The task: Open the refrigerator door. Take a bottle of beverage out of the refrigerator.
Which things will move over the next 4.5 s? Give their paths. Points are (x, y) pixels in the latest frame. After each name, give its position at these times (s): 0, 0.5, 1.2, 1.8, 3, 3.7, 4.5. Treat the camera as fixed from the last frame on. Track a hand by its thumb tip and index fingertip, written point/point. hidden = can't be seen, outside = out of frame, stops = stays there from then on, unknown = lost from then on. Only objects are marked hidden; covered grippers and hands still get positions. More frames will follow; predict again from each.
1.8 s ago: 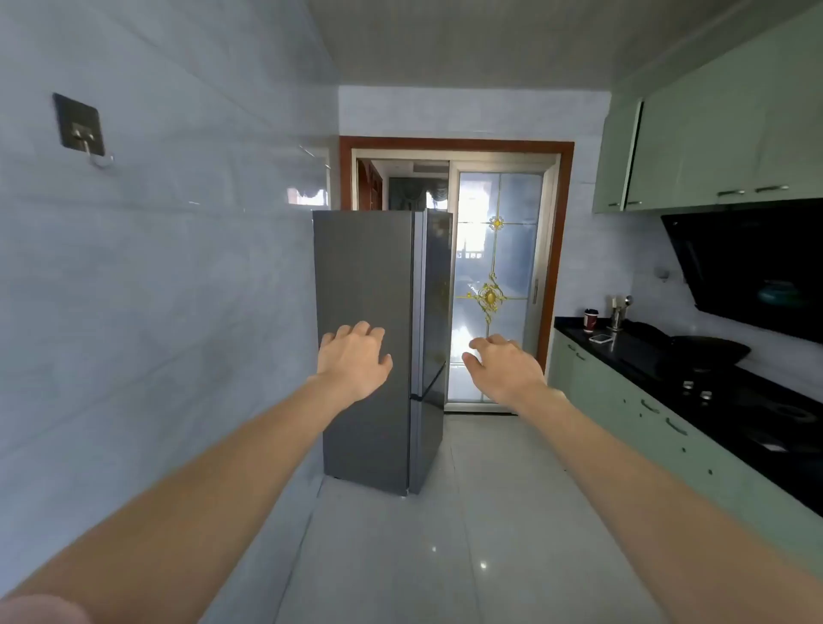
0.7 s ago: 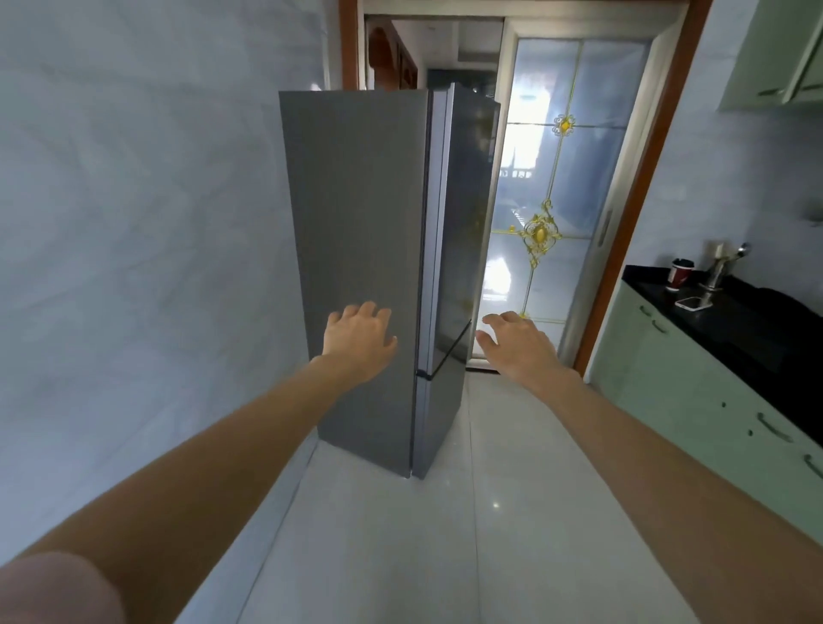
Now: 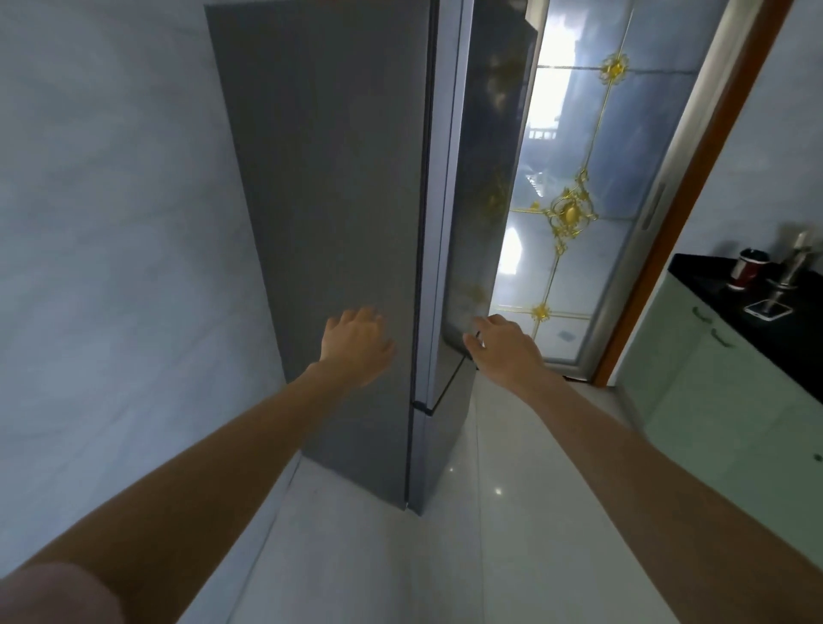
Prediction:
gray upper refrigerator door: (478, 199) (478, 199) (478, 199) (475, 195) (548, 221) (554, 214) (559, 195)
left hand: (389, 339)/(378, 319) (411, 289)/(404, 270) (409, 223)/(405, 189) (415, 222)/(405, 188) (420, 223)/(404, 189) (432, 243)/(433, 207) (631, 303)/(640, 273)
right hand: (468, 333)/(472, 324) (455, 281)/(456, 273) (438, 199)/(436, 173) (425, 207)/(428, 191) (556, 221)/(573, 190) (589, 227)/(618, 192) (656, 220)/(678, 188)

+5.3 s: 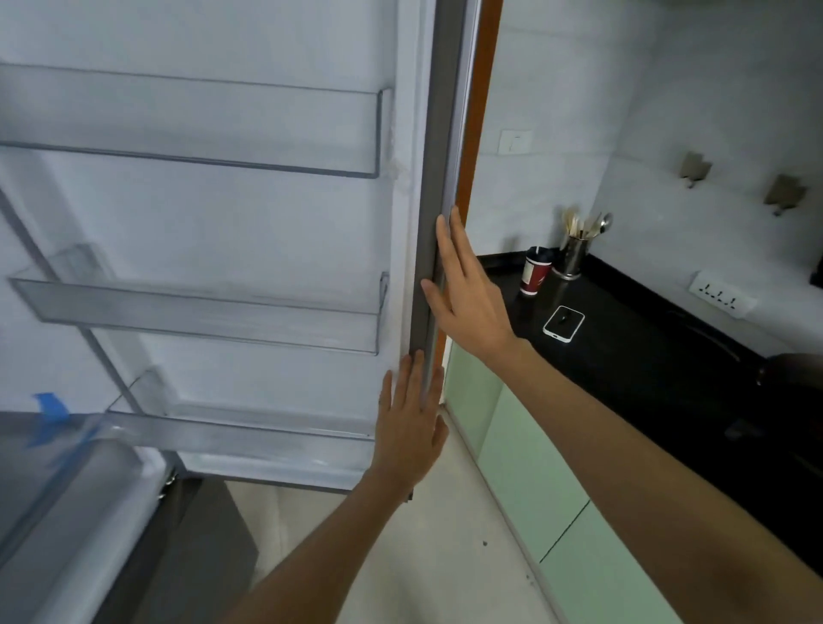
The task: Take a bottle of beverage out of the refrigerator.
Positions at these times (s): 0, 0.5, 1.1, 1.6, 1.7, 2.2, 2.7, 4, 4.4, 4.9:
gray upper refrigerator door: (244, 232) (247, 212) (259, 225) stops
left hand: (441, 423)/(435, 371) (434, 356)/(427, 317) (400, 371)/(392, 341) (240, 494)/(224, 469) (189, 514)/(172, 493) outside outside outside outside outside
right hand: (423, 278)/(442, 219) (418, 234)/(431, 186) (433, 280)/(427, 264) (335, 400)/(333, 394) (294, 412)/(297, 409) (36, 412)/(29, 390) outside outside outside outside

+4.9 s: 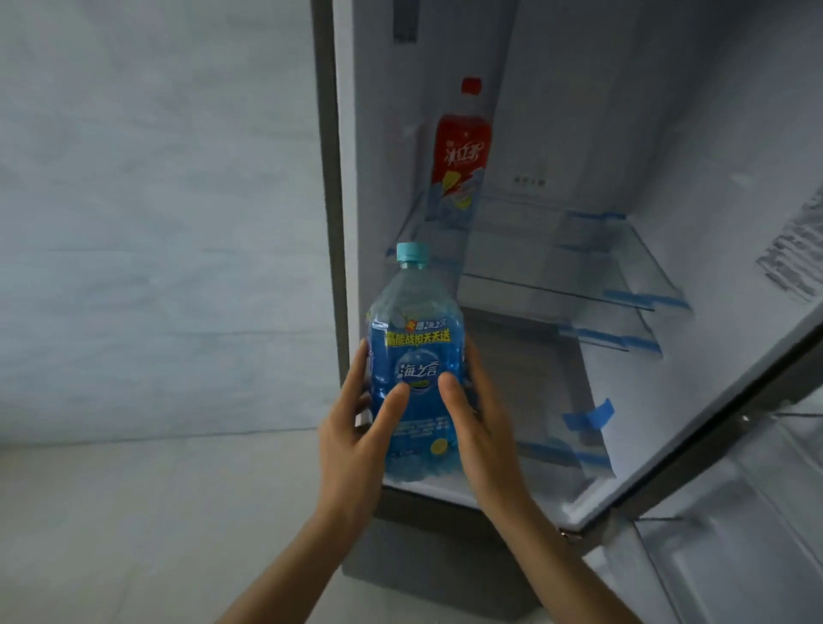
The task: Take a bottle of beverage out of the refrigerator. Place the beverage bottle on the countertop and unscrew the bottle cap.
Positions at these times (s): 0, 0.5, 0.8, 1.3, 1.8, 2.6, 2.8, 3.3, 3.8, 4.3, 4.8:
blue plastic beverage bottle: (417, 373) (69, 594) outside hidden hidden hidden hidden hidden hidden hidden hidden
teal bottle cap: (411, 252) outside outside hidden hidden hidden hidden hidden hidden hidden hidden
left hand: (403, 393)/(370, 340) outside outside unknown
right hand: (441, 375)/(447, 334) (87, 582)/(119, 520) outside unknown

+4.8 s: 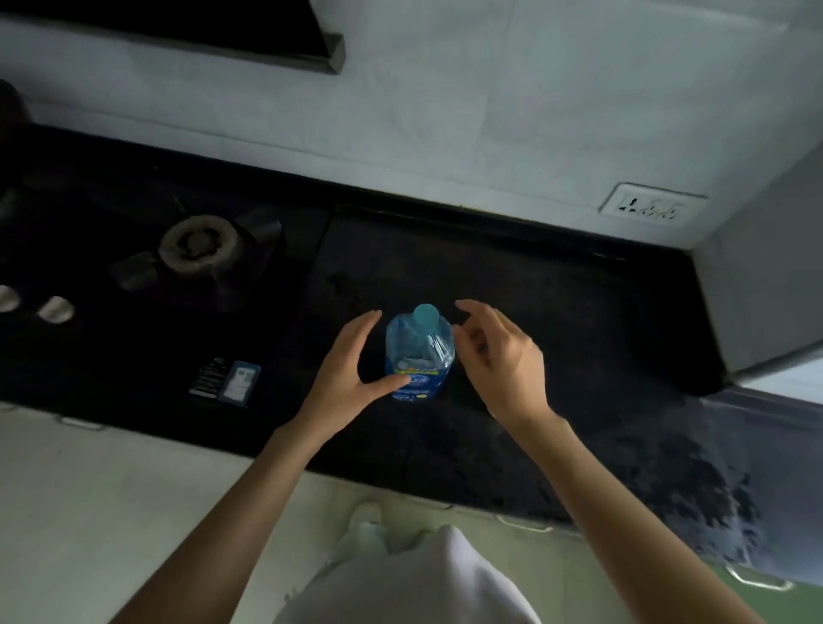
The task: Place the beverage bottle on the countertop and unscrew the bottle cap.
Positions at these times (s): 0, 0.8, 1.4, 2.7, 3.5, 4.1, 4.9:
left hand: (411, 377)/(380, 313) (425, 369)/(415, 309) (419, 369)/(412, 312) (420, 372)/(421, 310) stops
right hand: (457, 327)/(460, 300) (404, 318)/(427, 305) (407, 326)/(408, 299) (405, 318)/(420, 307) (404, 313)/(425, 307) (398, 324)/(426, 291) (408, 316)/(412, 301)

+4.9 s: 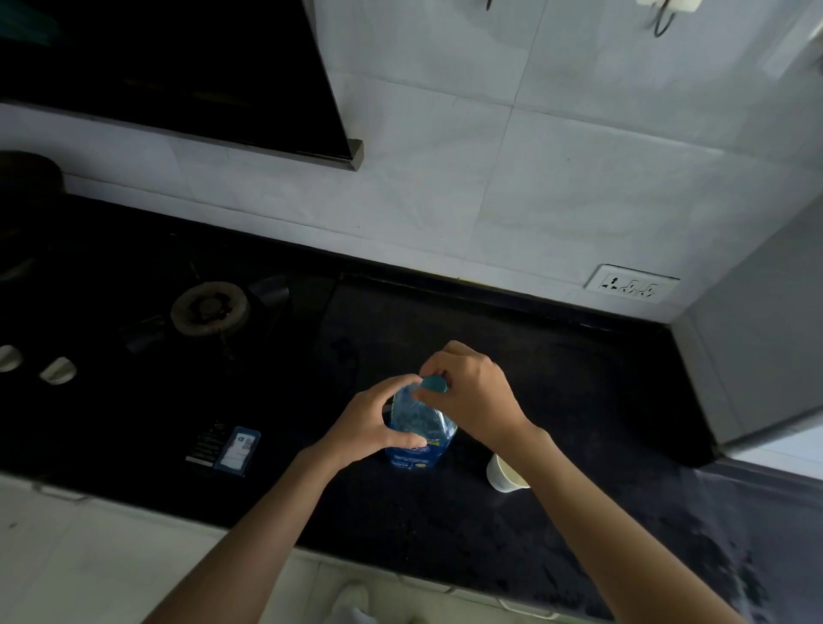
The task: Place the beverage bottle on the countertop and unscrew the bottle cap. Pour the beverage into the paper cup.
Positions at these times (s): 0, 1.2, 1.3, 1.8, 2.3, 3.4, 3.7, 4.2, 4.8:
blue plastic beverage bottle: (420, 427) (419, 426) (419, 427) (420, 427) (422, 426) (423, 426) (423, 426) (422, 424) (433, 440)
teal bottle cap: (435, 385) (432, 383) (433, 383) (440, 380) (563, 468) (562, 521) stops
left hand: (427, 443)/(427, 378) (428, 441)/(428, 377) (428, 440)/(427, 378) (428, 442)/(426, 378) (425, 444)/(423, 380) (422, 442)/(420, 380) (425, 443)/(424, 379) (424, 444)/(426, 378) (422, 464)/(434, 393)
right hand: (417, 387)/(420, 373) (414, 400)/(423, 352) (409, 392)/(434, 353) (441, 385)/(425, 361) (552, 475)/(564, 466) (561, 518)/(587, 495) (506, 458)/(529, 419) (425, 459)/(440, 390) (428, 480)/(454, 417)

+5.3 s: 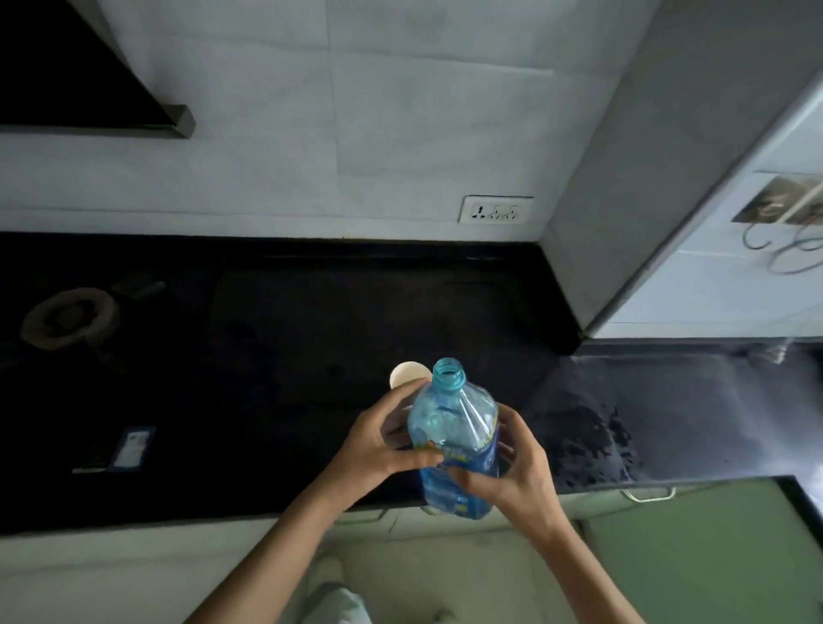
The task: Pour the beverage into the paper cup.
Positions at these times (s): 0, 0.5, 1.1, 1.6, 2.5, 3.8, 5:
blue plastic beverage bottle: (454, 441) (521, 458) (473, 424) (467, 420) (478, 434) stops
left hand: (439, 462)/(431, 389) (506, 462)/(479, 429) (453, 433)/(432, 407) (449, 430)/(426, 405) (459, 438)/(440, 419) stops
right hand: (446, 476)/(472, 410) (509, 476)/(535, 424) (456, 439)/(488, 389) (451, 433)/(478, 382) (458, 440)/(484, 389) stops

